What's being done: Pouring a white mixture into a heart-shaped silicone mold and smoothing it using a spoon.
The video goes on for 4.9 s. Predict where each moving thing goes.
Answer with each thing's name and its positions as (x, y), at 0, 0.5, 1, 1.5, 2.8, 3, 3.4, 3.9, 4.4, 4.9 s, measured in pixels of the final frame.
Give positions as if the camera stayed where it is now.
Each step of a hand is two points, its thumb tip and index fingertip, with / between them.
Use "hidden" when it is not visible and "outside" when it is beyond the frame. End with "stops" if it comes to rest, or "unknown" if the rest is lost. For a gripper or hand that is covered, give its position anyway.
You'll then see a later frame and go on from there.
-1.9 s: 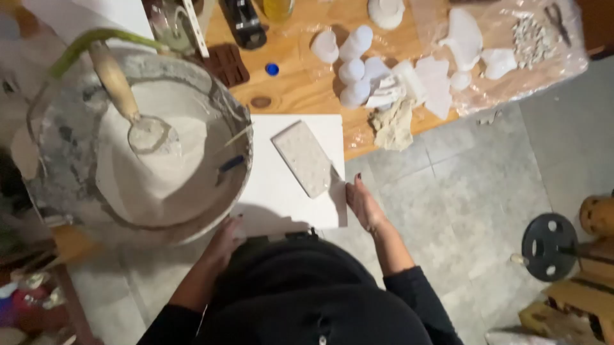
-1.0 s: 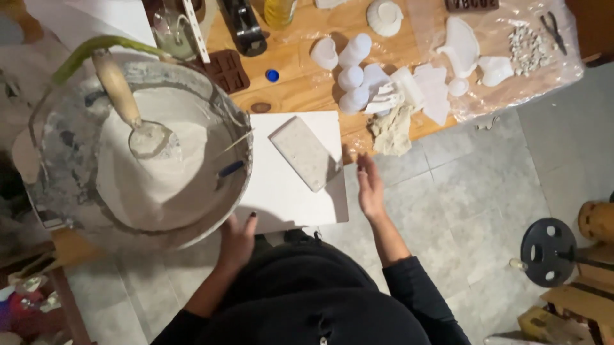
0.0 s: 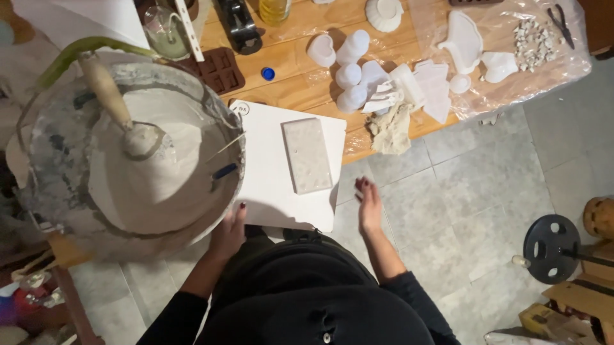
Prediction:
thin wooden skewer: (225, 147) (225, 147) (225, 147) (177, 163) (353, 151) (358, 151) (363, 152) (363, 161) (364, 162) (364, 175)
left hand: (244, 209)/(245, 205) (259, 149)/(273, 144) (249, 211)/(260, 208) (241, 213)/(252, 210) (252, 212)/(265, 212) stops
right hand: (364, 185)/(361, 180) (348, 160)/(343, 152) (262, 135)/(261, 117) (186, 173)/(180, 169) (383, 151)/(373, 152) (391, 151)/(381, 153) (398, 154)/(389, 156) (391, 160)/(383, 161) (393, 161)/(384, 165) (391, 170)/(383, 174)

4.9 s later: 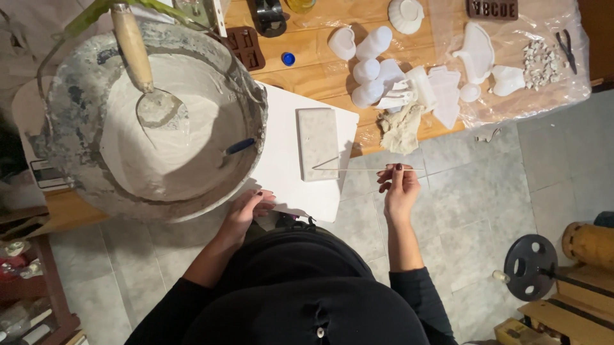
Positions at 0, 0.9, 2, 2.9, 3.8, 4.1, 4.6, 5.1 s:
white square board: (296, 151) (295, 159) (285, 157) (280, 155) (281, 159) (283, 158) (281, 162) (279, 164)
thin wooden skewer: (368, 170) (235, 124) (213, 135) stops
left hand: (258, 195)/(270, 195) (249, 193)/(259, 195) (221, 192)/(223, 196) (223, 192)/(225, 197) (224, 191)/(230, 189) (224, 191)/(229, 187) (223, 190)/(223, 183) (217, 188)/(221, 181)
right hand: (399, 165)/(390, 169) (281, 135)/(281, 127) (347, 185)/(336, 187) (307, 192)/(352, 171) (349, 180)/(347, 176) (342, 179)/(331, 177) (335, 180)/(326, 180) (331, 184)/(325, 182)

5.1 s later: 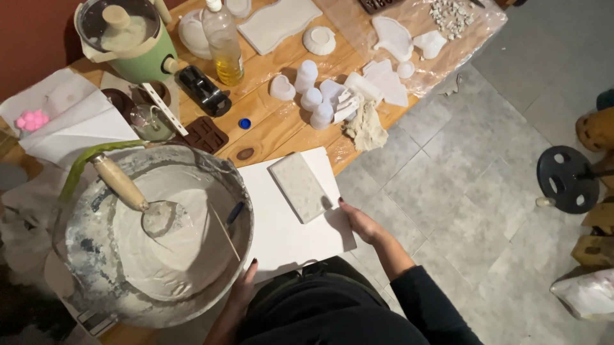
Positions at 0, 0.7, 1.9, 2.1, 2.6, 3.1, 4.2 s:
filled rectangular mold: (300, 187) (300, 187) (296, 179) (294, 180) (298, 175) (301, 174) (327, 186)
left hand: (254, 261)/(252, 253) (254, 260)/(250, 250) (256, 260)/(259, 255) (256, 261)/(253, 256) (260, 276)/(232, 264) (267, 186)/(258, 168) (282, 210)/(283, 193)
right hand: (342, 201)/(337, 202) (346, 195)/(335, 200) (301, 221)/(334, 181) (307, 218)/(335, 177) (323, 208)/(344, 165) (338, 201)/(345, 184) (364, 185)/(353, 187)

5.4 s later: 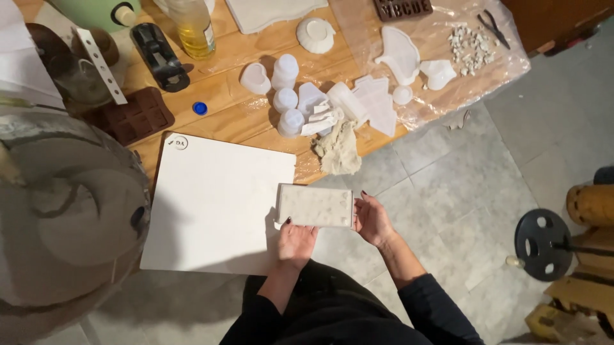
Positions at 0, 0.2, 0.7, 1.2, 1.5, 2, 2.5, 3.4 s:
filled rectangular mold: (315, 206) (320, 204) (348, 196) (415, 74) (389, 30) (358, 5) outside outside
left hand: (290, 220)/(299, 206) (288, 218)/(301, 199) (310, 213)/(323, 188) (362, 56)/(385, 43) outside/(363, 6) outside outside unknown
right hand: (363, 192)/(344, 201) (367, 190)/(350, 198) (397, 180)/(380, 186) (462, 90)/(445, 94) (427, 47)/(407, 48) (390, 24)/(365, 24) (394, 46)/(375, 51) outside

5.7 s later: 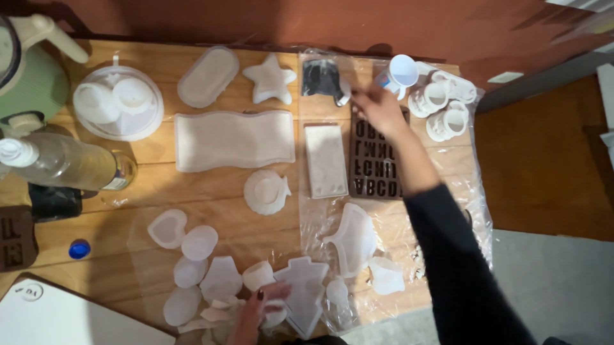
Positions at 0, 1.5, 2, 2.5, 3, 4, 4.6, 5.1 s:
white square board: (67, 318) (67, 318) (67, 318) (67, 318) (67, 318) (82, 297) outside outside
left hand: (266, 333)/(283, 317) (307, 299)/(316, 275) outside outside outside outside outside outside
right hand: (355, 99)/(354, 100) (425, 228)/(429, 211) (424, 268)/(422, 250) outside/(343, 340) outside outside (152, 209)/(156, 205) (176, 188)/(187, 175)

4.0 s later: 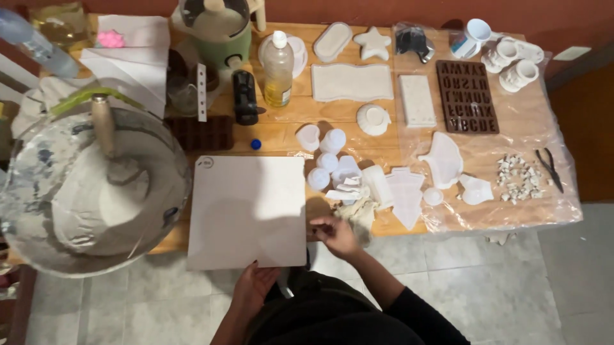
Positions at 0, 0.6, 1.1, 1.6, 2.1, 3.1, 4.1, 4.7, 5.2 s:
thin wooden skewer: (141, 226) (141, 226) (141, 226) (141, 226) (129, 209) (82, 250) (307, 183) (305, 181) (285, 171)
heart-shaped silicone mold: (308, 136) hidden hidden (202, 120) outside outside outside outside outside
left hand: (256, 261)/(268, 260) (248, 273)/(258, 263) (96, 287)/(118, 267) outside/(11, 197) outside outside outside/(16, 199) (1, 212)/(34, 183) outside/(1, 194)
right hand: (315, 231)/(313, 222) (300, 139)/(300, 139) (310, 129)/(314, 122) (226, 135)/(214, 125) (120, 213)/(116, 211) (78, 262)/(70, 255) (314, 226)/(313, 216) (306, 215)/(306, 216) (303, 203)/(311, 201)

